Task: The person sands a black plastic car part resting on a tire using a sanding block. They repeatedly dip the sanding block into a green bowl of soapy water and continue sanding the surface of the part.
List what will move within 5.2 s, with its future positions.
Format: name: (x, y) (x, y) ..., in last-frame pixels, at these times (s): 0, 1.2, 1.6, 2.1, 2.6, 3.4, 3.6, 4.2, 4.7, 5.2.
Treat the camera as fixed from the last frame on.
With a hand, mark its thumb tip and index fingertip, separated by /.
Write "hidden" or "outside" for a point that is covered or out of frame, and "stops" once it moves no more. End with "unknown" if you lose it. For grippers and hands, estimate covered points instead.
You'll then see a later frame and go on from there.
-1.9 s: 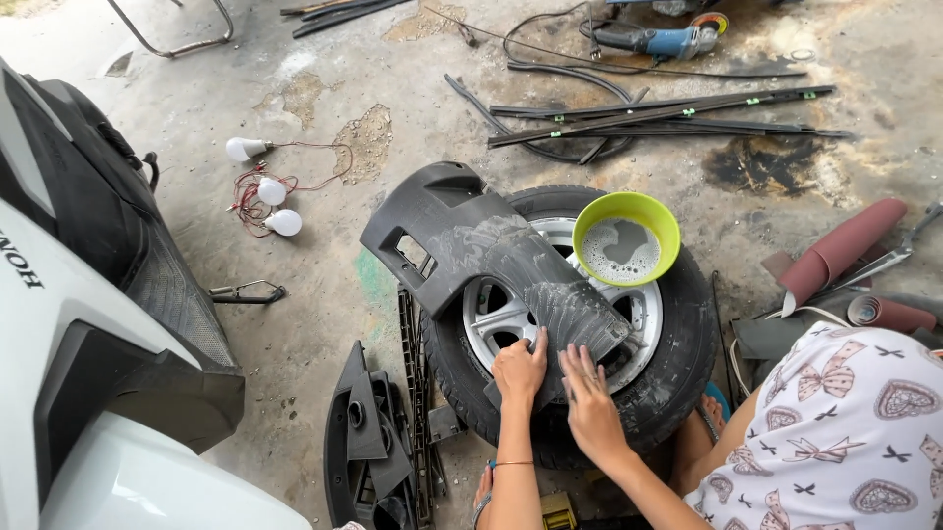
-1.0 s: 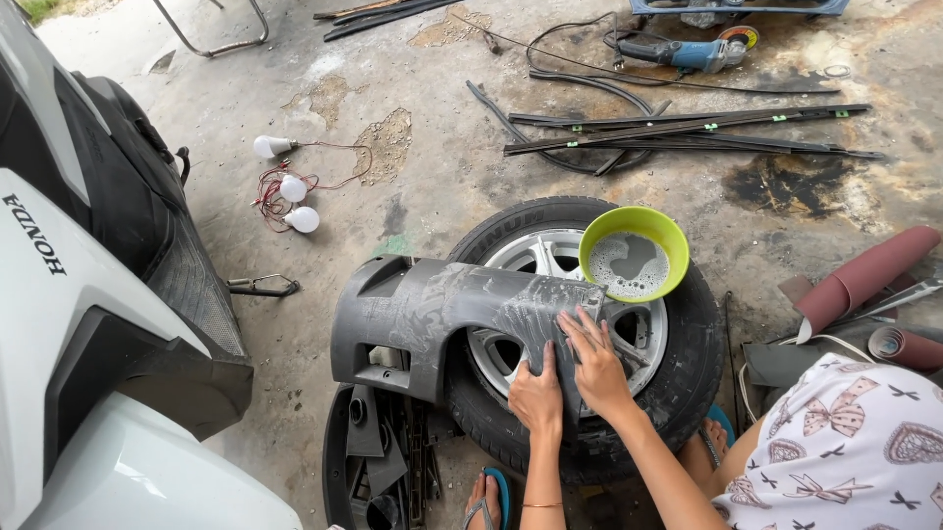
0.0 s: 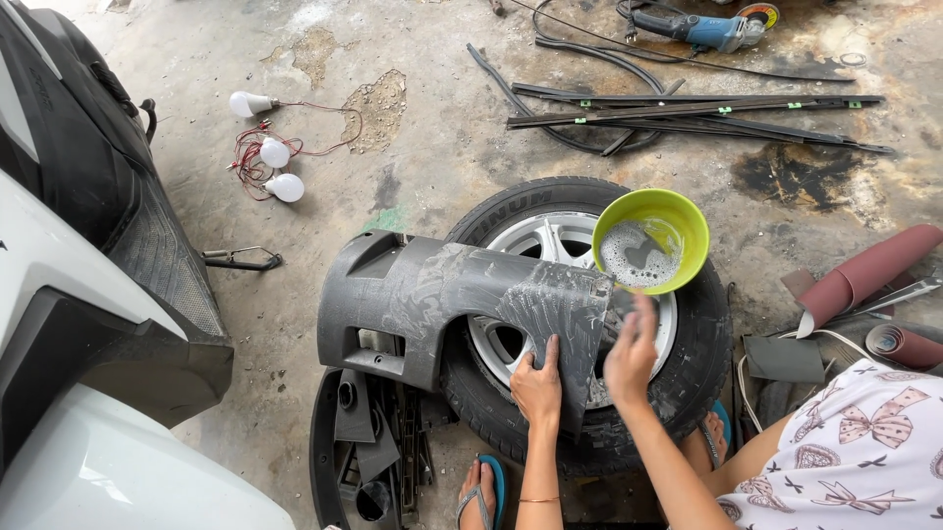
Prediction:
dark gray plastic car panel: (439, 291) (442, 292) (440, 292) (439, 293) (431, 295) (437, 303) (441, 308) (417, 343) (421, 340) (425, 342)
green plastic bowl: (650, 241) (644, 244) (631, 226) (588, 212) stops
small gray sanding block: (631, 317) (701, 251) (684, 238) (638, 220) (648, 278) (574, 341) (579, 335) (565, 339) (558, 328) (592, 201)
left hand: (554, 338)/(546, 363) (545, 343)/(531, 380) (544, 342)/(531, 380) (550, 338)/(540, 359) (550, 337)/(541, 361) (421, 327)/(444, 325) (423, 343)/(445, 340) (416, 381)/(434, 372) (428, 366)/(447, 362) (543, 339)/(537, 348)
right hand: (634, 320)/(633, 291) (683, 263)/(701, 239) (664, 250)/(685, 228) (623, 234)/(642, 211) (653, 261)/(652, 266) (580, 332)/(585, 324) (584, 328)/(589, 318) (568, 332)/(571, 324) (559, 319)/(561, 309) (593, 200)/(586, 192)

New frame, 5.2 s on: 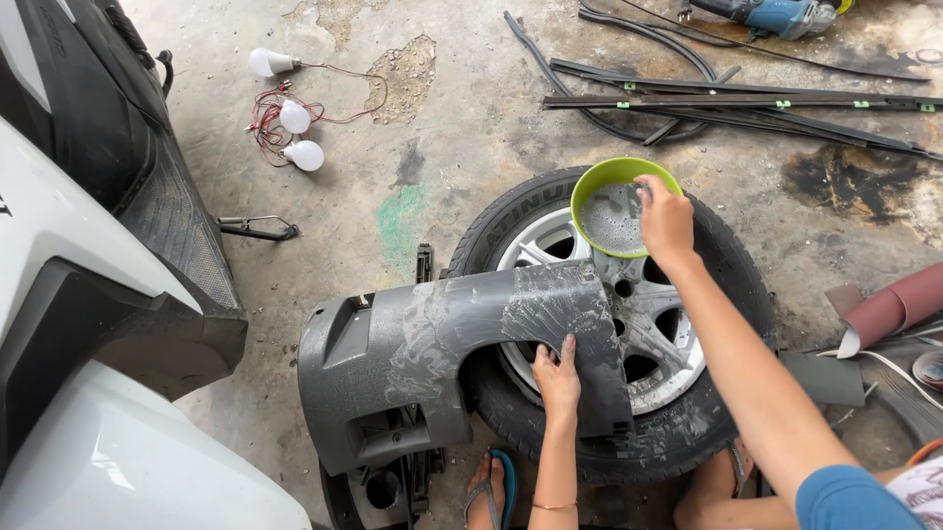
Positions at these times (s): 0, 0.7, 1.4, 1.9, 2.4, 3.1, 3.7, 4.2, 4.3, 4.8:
small gray sanding block: (639, 196) (590, 344) (587, 322) (588, 304) (618, 329) (670, 347) (678, 344) (669, 344) stops
left hand: (570, 337)/(562, 345) (563, 339)/(566, 360) (558, 340)/(569, 363) (560, 341)/(571, 362) (554, 340)/(530, 329) (589, 318)/(556, 289) (628, 331)/(594, 291) (652, 356)/(613, 312) (633, 352)/(595, 312) (660, 370)/(629, 330)
right hand: (641, 195)/(633, 186) (592, 375)/(580, 334) (602, 351)/(579, 309) (603, 333)/(577, 293) (618, 350)/(609, 315) (676, 354)/(674, 331) (685, 356)/(683, 332) (677, 356)/(674, 334) (680, 355)/(678, 336) (677, 357)/(676, 346)

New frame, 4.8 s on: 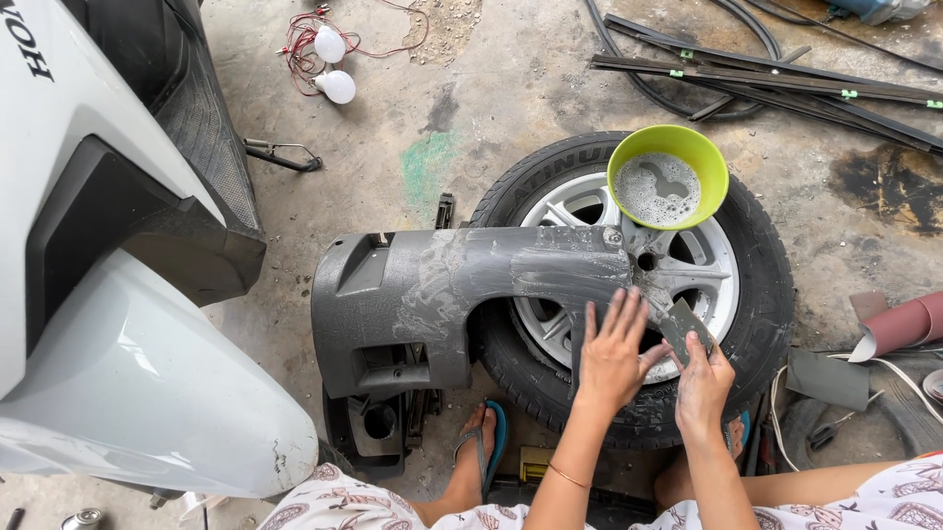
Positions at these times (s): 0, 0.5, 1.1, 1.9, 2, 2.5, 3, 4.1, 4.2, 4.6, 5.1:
small gray sanding block: (685, 330) (617, 278) (608, 309) (611, 304) (611, 276) (613, 249) (618, 296) (618, 273) (615, 316) (611, 308) (611, 288)
left hand: (676, 346)/(649, 304) (578, 327)/(582, 356) (580, 327)/(585, 347) (579, 327)/(587, 349) (578, 324)/(585, 355) (580, 325)/(585, 350) stops
right hand: (692, 337)/(692, 327) (625, 306)/(610, 266) (611, 342)/(599, 298) (612, 335)/(604, 290) (608, 307)/(603, 267) (601, 267)/(608, 237) (603, 319)/(612, 281) (625, 305)/(611, 261) (618, 352)/(605, 310) (612, 341)/(603, 302) (617, 321)/(603, 277)

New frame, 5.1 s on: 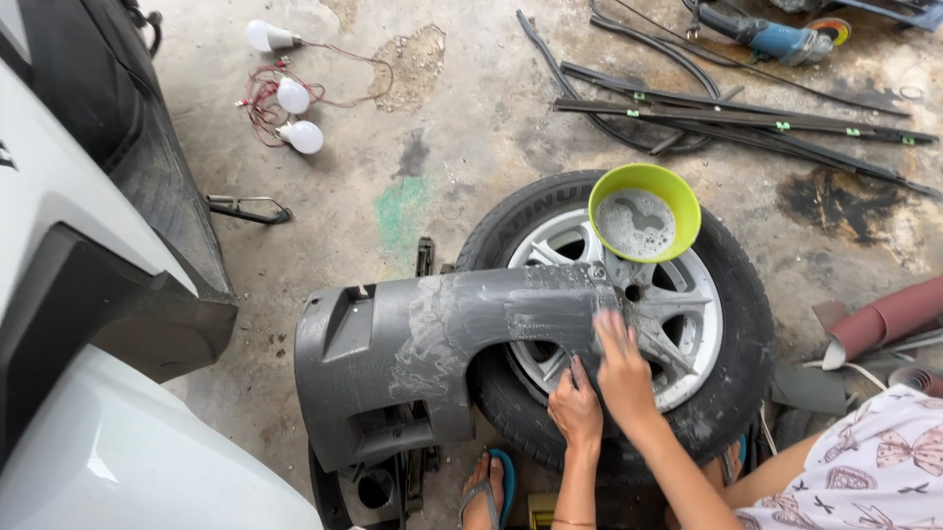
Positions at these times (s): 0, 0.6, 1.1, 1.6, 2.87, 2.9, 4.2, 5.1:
small gray sanding block: (607, 325) (609, 326) (619, 342) (614, 306) (596, 279) (598, 279) (622, 365) (653, 270)
right hand: (616, 357)/(599, 315) (606, 359)/(602, 318) (621, 371)/(613, 334) (610, 331)/(606, 295) (596, 304)/(585, 276) (595, 301)/(585, 274) (634, 397)/(616, 356) (653, 265)/(661, 260)

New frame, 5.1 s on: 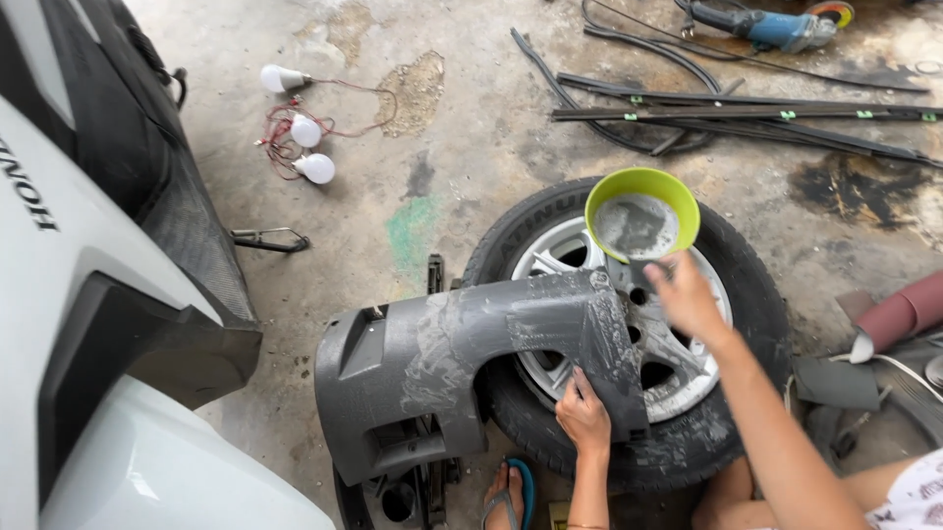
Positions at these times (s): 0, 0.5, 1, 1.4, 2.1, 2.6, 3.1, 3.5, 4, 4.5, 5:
small gray sanding block: (648, 272) (613, 334) (621, 377) (626, 383) (619, 359) (622, 347) (624, 399) (619, 366) (615, 381) (603, 385) (597, 389)
left hand: (578, 374)/(589, 403) (580, 376)/(586, 375) (579, 376)/(591, 403) (577, 375)/(591, 402) (578, 367)/(589, 399) (579, 373)/(590, 399) (575, 376)/(590, 402) (579, 373)/(591, 402) (578, 374)/(592, 397) (576, 369)/(583, 406) (579, 383)/(586, 381)
right hand: (647, 268)/(657, 262) (621, 362)/(607, 327) (629, 410)/(611, 374) (632, 407)/(613, 377) (627, 382)/(607, 352) (624, 368)/(607, 336) (634, 424)/(607, 399) (630, 388)/(602, 365) (645, 414)/(607, 379) (633, 417)/(592, 383) (615, 420)/(582, 392)

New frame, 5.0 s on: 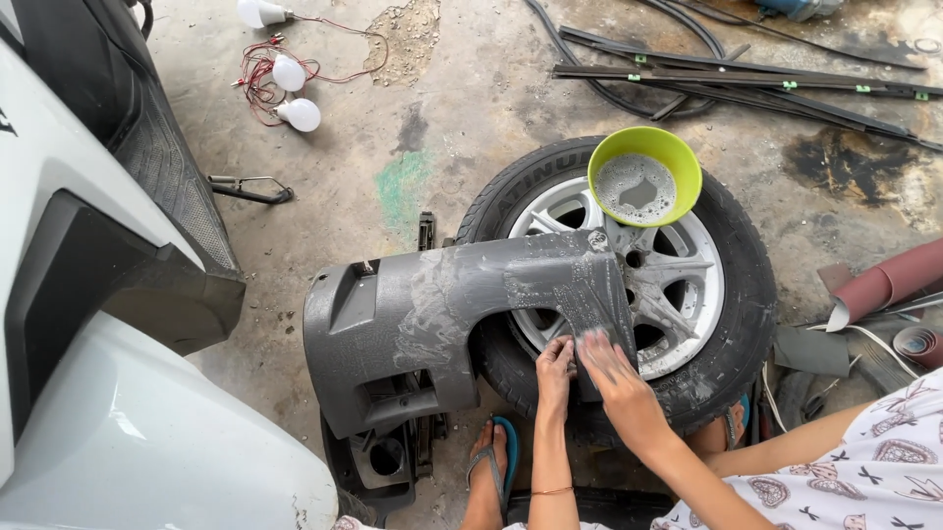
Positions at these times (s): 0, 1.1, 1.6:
small gray sanding block: (592, 346) (568, 313) (553, 296)
right hand: (608, 376)/(578, 348) (562, 341)/(551, 316) (571, 335)/(539, 297)

